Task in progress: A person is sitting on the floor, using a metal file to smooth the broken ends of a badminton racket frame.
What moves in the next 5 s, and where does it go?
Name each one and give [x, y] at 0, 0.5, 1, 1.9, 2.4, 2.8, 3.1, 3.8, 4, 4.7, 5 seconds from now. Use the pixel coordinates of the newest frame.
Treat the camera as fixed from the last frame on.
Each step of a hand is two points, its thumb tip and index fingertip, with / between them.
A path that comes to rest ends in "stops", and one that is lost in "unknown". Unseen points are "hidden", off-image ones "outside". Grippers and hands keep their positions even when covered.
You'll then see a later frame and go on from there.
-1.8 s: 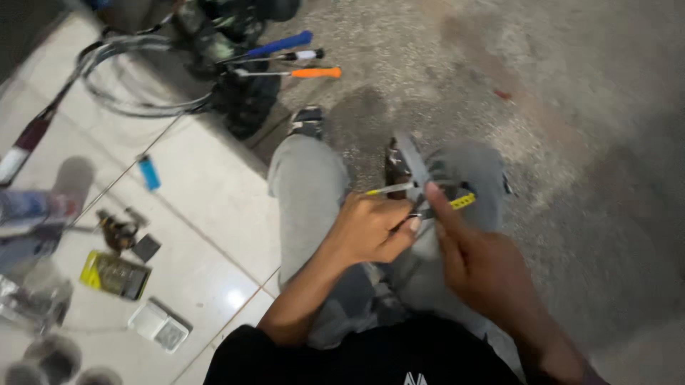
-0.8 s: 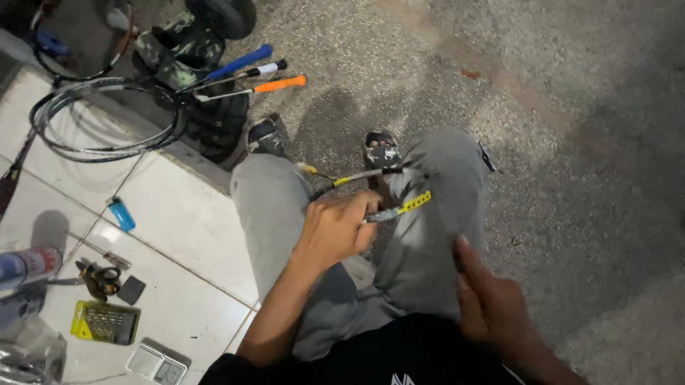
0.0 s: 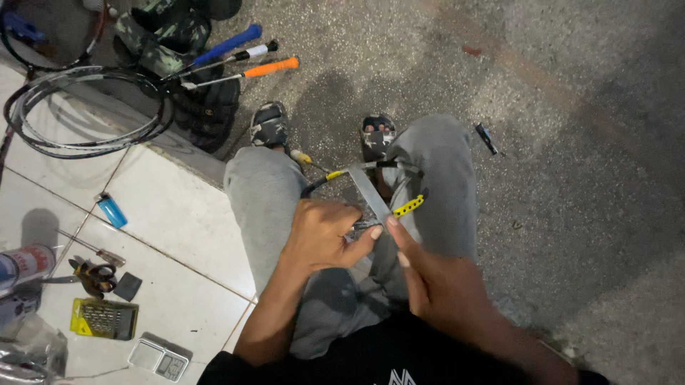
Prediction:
metal file with blue handle: [382, 212] [410, 241] [408, 210] [387, 214] [406, 236] [413, 191] [407, 253] [427, 217] [408, 259] [420, 146] [410, 154]
left hand: [378, 233]/[347, 239] [375, 239]/[344, 243] [367, 240]/[343, 245] [371, 238]/[354, 242] [364, 241]/[345, 248] [364, 240]/[344, 246] [363, 240]/[340, 249] [360, 238]/[336, 248] [360, 240]/[335, 248] [372, 229]/[343, 242] [375, 230]/[396, 213]
right hand: [408, 268]/[393, 228] [439, 314]/[426, 261] [445, 292]/[428, 240] [417, 283]/[400, 233] [439, 310]/[420, 255] [438, 268]/[425, 212] [435, 319]/[423, 273] [445, 289]/[442, 243] [435, 323]/[424, 280] [415, 200]/[423, 180] [401, 198]/[422, 215]

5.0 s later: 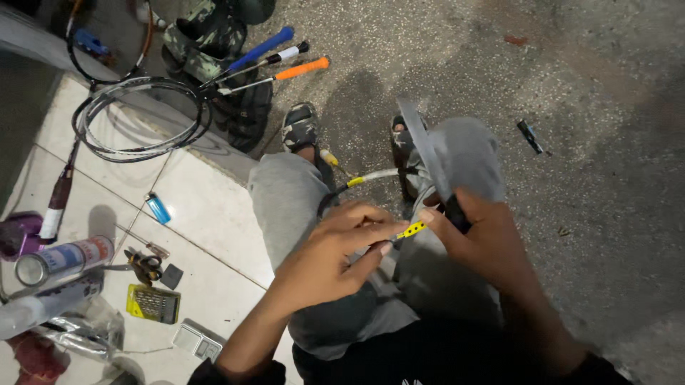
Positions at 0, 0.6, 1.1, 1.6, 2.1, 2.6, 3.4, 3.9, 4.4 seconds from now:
metal file with blue handle: [432, 166] [436, 169] [436, 168] [432, 165] [441, 168] [168, 361] [204, 270] [216, 267] [211, 285]
left hand: [388, 249]/[410, 232] [389, 240]/[399, 234] [374, 237]/[380, 236] [382, 246]/[384, 235] [357, 209]/[343, 223] [269, 320]/[290, 322] outside outside unknown
right hand: [421, 212]/[444, 230] [426, 219]/[440, 233] [427, 218]/[431, 214] [428, 216]/[432, 217] [444, 212]/[460, 214] [251, 325]/[234, 299] [243, 259]/[241, 242] [254, 268]/[247, 249] [231, 275]/[236, 258]

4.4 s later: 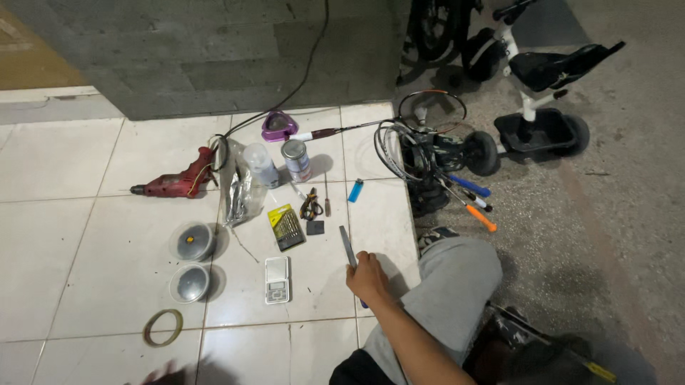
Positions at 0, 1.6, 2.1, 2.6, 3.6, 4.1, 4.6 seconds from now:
yellow and black unstrung badminton racket: [541, 337] [470, 225] [319, 243] [311, 260] [317, 254] [316, 249] [304, 259]
black smartphone: hidden hidden hidden [559, 232] [515, 223] [527, 239] [540, 255]
right hand: [348, 270]/[357, 265] outside unknown

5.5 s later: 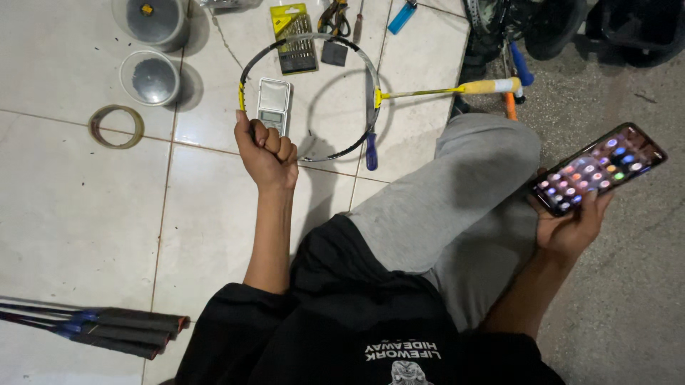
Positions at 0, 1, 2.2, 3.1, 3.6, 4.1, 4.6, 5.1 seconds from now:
yellow and black unstrung badminton racket: [310, 97] [308, 102] [311, 101] [317, 103] [352, 95] [310, 108] [288, 91] [289, 92]
black smartphone: [597, 169] [594, 168] [602, 173] [589, 188] [559, 212] [576, 205] [573, 189] [590, 179]
left hand: [240, 120]/[260, 152] [241, 124]/[260, 154] [243, 123]/[261, 153] [248, 124]/[262, 152] [270, 125]/[285, 154] [208, 125]/[238, 155] [205, 130]/[235, 165] [211, 129]/[240, 164]
right hand: [590, 196]/[617, 170] [569, 210]/[607, 170] [601, 205]/[613, 175] [593, 215]/[627, 203] [566, 190]/[573, 238] [564, 190]/[610, 233] [593, 216]/[592, 189] [560, 216]/[587, 175]

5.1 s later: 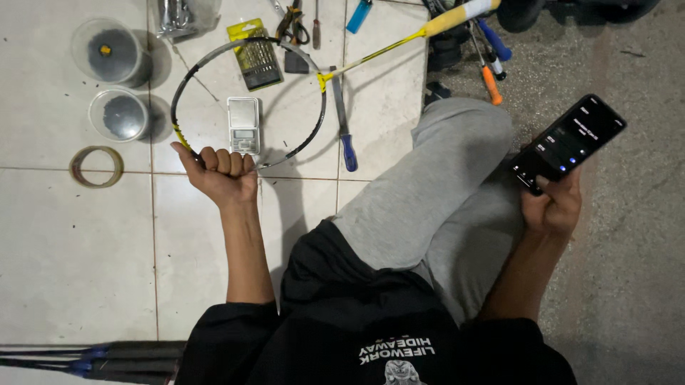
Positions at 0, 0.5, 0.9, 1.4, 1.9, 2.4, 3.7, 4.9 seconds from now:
yellow and black unstrung badminton racket: [249, 104] [250, 109] [249, 110] [249, 110] [252, 110] [259, 113] [265, 125] [271, 117]
black smartphone: [566, 144] [566, 144] [565, 143] [566, 143] [570, 144] [582, 138] outside outside
left hand: [176, 152]/[212, 182] [179, 155]/[214, 184] [179, 155]/[214, 184] [180, 155]/[214, 184] [182, 153]/[216, 182] [191, 151]/[223, 181] [197, 159]/[228, 182] [198, 147]/[226, 171]
right hand: [541, 186]/[564, 140] [542, 191]/[567, 139] [544, 191]/[567, 138] [535, 178]/[567, 139] [608, 171]/[569, 134] [610, 152]/[588, 127] outside outside

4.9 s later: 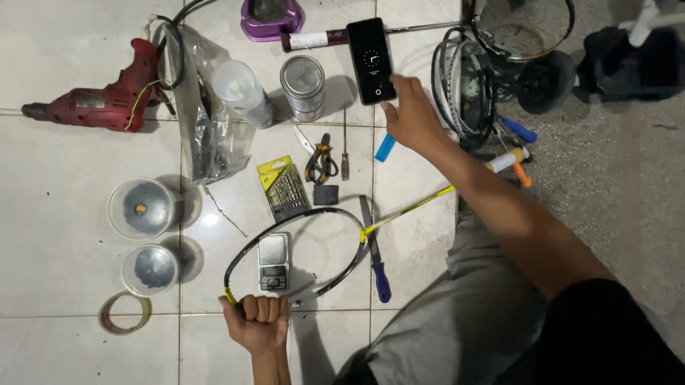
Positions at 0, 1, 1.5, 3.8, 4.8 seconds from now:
yellow and black unstrung badminton racket: [296, 258] [326, 262] [344, 259] [339, 262] [490, 270]
black smartphone: [370, 61] [370, 63] [367, 38] outside [489, 60]
left hand: [223, 306]/[252, 327] [258, 294]/[280, 318] [276, 288]/[295, 310] [269, 295]/[293, 312] [362, 299]/[383, 339]
right hand: [386, 109]/[396, 80] [370, 90]/[390, 81] [351, 72]/[392, 46] outside [592, 284]/[588, 291]

